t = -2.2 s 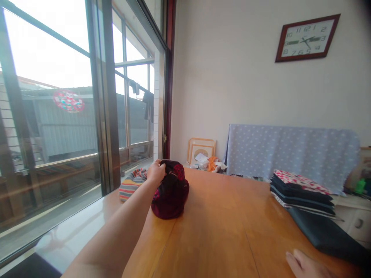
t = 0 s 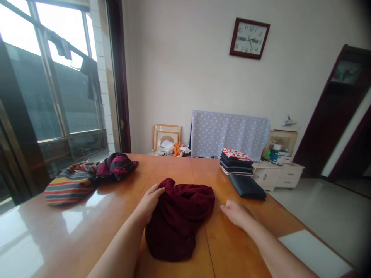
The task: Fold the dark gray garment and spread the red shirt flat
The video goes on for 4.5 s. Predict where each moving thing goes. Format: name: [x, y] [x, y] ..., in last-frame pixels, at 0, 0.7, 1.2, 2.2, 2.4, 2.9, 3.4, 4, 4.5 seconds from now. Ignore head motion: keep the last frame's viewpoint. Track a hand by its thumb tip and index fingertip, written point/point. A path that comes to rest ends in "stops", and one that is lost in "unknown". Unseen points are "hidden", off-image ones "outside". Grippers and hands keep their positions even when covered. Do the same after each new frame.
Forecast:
dark red shirt: [179, 218] [187, 222] [192, 223] [192, 221] [190, 223] [191, 224] [191, 218] [187, 223] [190, 223]
right hand: [222, 204]/[227, 211] [215, 196]/[211, 195] [216, 195]/[215, 192] [216, 191]/[215, 187] [202, 200]/[199, 197] [200, 201]/[198, 203] [220, 246]/[217, 253] [216, 197]/[213, 194] [210, 189]/[202, 199]

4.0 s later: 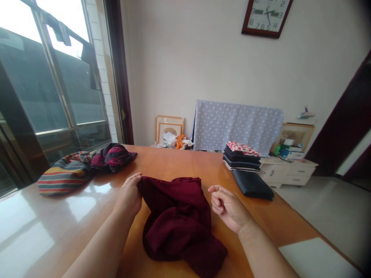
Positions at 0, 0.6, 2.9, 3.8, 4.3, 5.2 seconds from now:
dark red shirt: [181, 221] [182, 224] [180, 210] [181, 200] [178, 198] [178, 219]
left hand: [144, 178]/[142, 173] [161, 183]/[172, 177] [162, 197]/[165, 190] [155, 185]/[154, 185] [160, 201]/[166, 200] [159, 183]/[156, 186]
right hand: [214, 196]/[211, 193] [207, 187]/[199, 197] [201, 213]/[197, 202] [220, 183]/[221, 179] [199, 211]/[196, 209] [220, 187]/[213, 189]

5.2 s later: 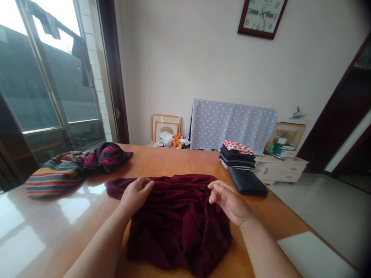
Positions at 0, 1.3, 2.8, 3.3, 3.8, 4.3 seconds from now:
dark red shirt: [176, 219] [176, 229] [176, 232] [174, 233] [177, 234] [179, 232]
left hand: [155, 183]/[153, 186] [145, 193]/[146, 189] [172, 205]/[176, 195] [161, 185]/[162, 183] [157, 197]/[164, 192] [164, 202]/[174, 192]
right hand: [217, 186]/[210, 187] [210, 195]/[213, 184] [207, 188]/[205, 188] [198, 208]/[196, 211] [203, 201]/[203, 209] [201, 212]/[196, 210]

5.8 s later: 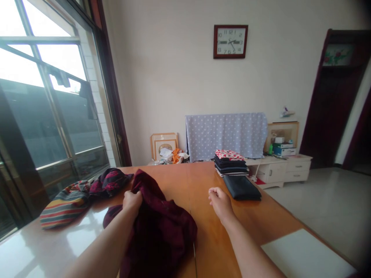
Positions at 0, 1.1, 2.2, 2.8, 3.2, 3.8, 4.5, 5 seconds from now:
dark red shirt: [155, 228] [176, 246] [160, 241] [134, 274] [163, 219] [170, 219] [163, 226] [159, 245]
left hand: [145, 189]/[140, 191] [183, 217]/[182, 218] [124, 195]/[125, 192] [91, 247]/[98, 257] [128, 177]/[123, 166] [130, 221]/[124, 227] [107, 234]/[105, 230] [75, 266]/[74, 261]
right hand: [210, 192]/[209, 193] [208, 198]/[208, 202] [198, 196]/[199, 198] [204, 207]/[203, 208] [194, 173]/[198, 163] [201, 216]/[201, 212] [224, 248]/[219, 227] [251, 245]/[251, 229]

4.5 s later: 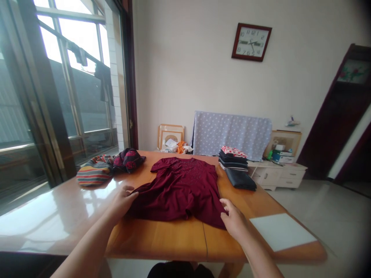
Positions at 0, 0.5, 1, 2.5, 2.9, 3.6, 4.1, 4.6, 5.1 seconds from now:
dark red shirt: [181, 191] [180, 202] stops
left hand: [139, 191]/[135, 189] [115, 209]/[113, 206] [146, 213]/[145, 214] [180, 242]/[183, 245] [172, 218]/[173, 221] [164, 210]/[164, 211] [162, 211]/[164, 209] [164, 231]/[170, 228] [169, 233]/[172, 225]
right hand: [224, 213]/[221, 201] [245, 212]/[246, 203] [244, 217]/[242, 215] [206, 234]/[205, 240] [215, 223]/[212, 225] [216, 217]/[215, 221] [210, 218]/[208, 219] [201, 227]/[199, 231] [202, 233]/[200, 232]

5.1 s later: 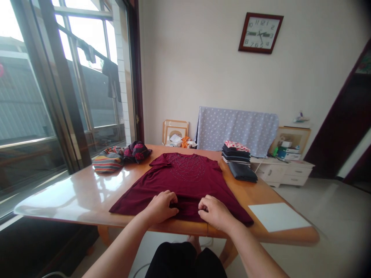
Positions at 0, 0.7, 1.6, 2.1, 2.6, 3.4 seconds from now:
left hand: [175, 211]/[177, 205] [177, 207]/[176, 210] [134, 185]/[132, 186] [126, 190]/[126, 194] [121, 194]/[119, 195] [147, 173]/[147, 175]
right hand: [204, 213]/[201, 212] [206, 213]/[200, 211] [198, 211]/[196, 215] [176, 210]/[172, 213] [173, 212]/[167, 212] [180, 198]/[178, 200]

